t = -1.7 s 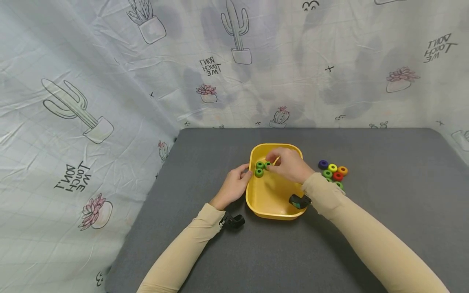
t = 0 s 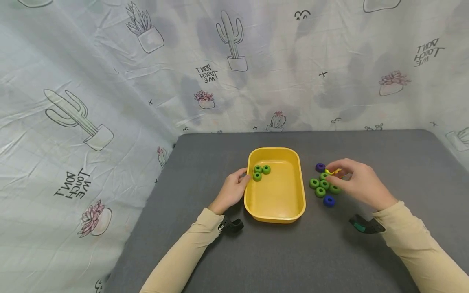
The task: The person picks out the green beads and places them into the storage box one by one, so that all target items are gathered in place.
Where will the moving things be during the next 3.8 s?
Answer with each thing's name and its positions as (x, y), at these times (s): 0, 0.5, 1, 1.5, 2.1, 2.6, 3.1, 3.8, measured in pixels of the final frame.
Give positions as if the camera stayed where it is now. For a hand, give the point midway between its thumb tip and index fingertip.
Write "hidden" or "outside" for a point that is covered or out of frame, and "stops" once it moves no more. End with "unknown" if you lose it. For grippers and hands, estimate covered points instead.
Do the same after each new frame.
green ring bead: (334, 190) (334, 190) (334, 190) (335, 188) (335, 189) (334, 187) (330, 180) (312, 170)
right hand: (325, 176) (333, 187) (333, 189) (333, 190) (334, 191) (333, 188) (327, 181) (309, 171)

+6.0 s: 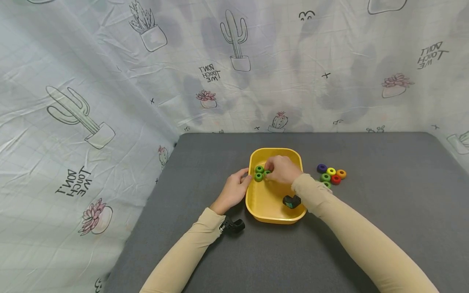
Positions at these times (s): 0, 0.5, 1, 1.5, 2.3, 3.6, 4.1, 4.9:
right hand: (264, 175) (264, 176) (267, 171) (276, 166) (301, 168) (318, 190) (319, 192) (316, 196)

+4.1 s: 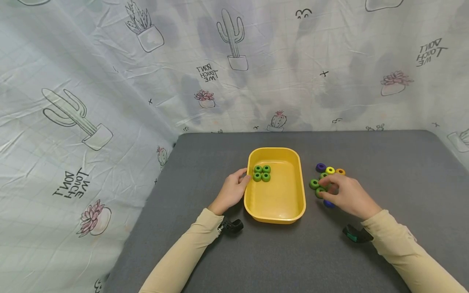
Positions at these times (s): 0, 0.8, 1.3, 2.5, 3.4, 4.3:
green ring bead: (320, 192) (317, 193) (318, 194) (319, 186) (319, 180) (301, 170)
right hand: (318, 191) (314, 196) (315, 197) (317, 189) (318, 183) (298, 173)

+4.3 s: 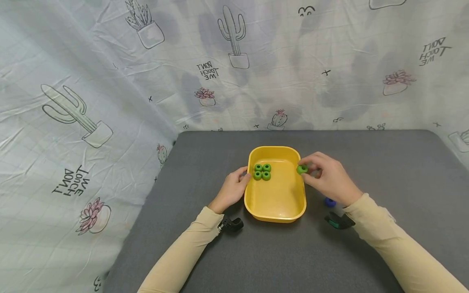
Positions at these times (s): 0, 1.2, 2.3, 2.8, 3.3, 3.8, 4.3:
green ring bead: (302, 169) (263, 169) (257, 182) stops
right hand: (298, 172) (262, 170) (252, 184) (253, 182) (262, 174) (278, 172) (299, 167)

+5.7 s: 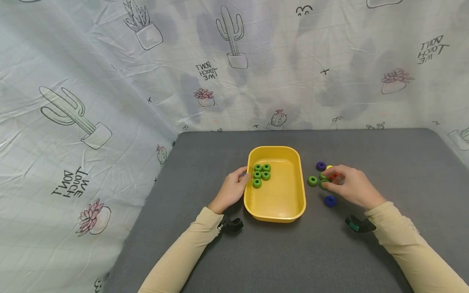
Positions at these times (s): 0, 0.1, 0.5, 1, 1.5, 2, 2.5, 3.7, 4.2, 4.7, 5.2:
green ring bead: (324, 183) (324, 183) (324, 183) (323, 185) (322, 187) (321, 187) (321, 183) (296, 168) (280, 167) (268, 170) (265, 174)
right hand: (322, 182) (323, 182) (322, 183) (322, 186) (319, 188) (319, 187) (318, 184) (292, 170) (276, 170) (263, 174) (261, 177)

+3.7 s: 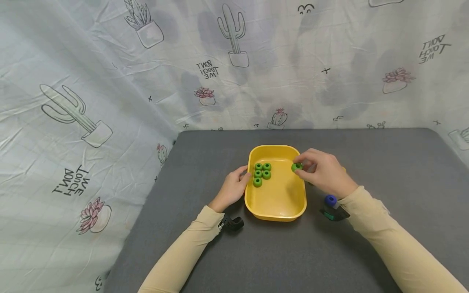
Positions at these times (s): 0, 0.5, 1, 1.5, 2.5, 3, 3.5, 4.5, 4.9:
green ring bead: (297, 167) (281, 166) (269, 169) (266, 173) (267, 181) stops
right hand: (293, 169) (277, 169) (264, 173) (261, 176) (263, 175) (272, 168) (288, 167) (314, 168) (313, 174)

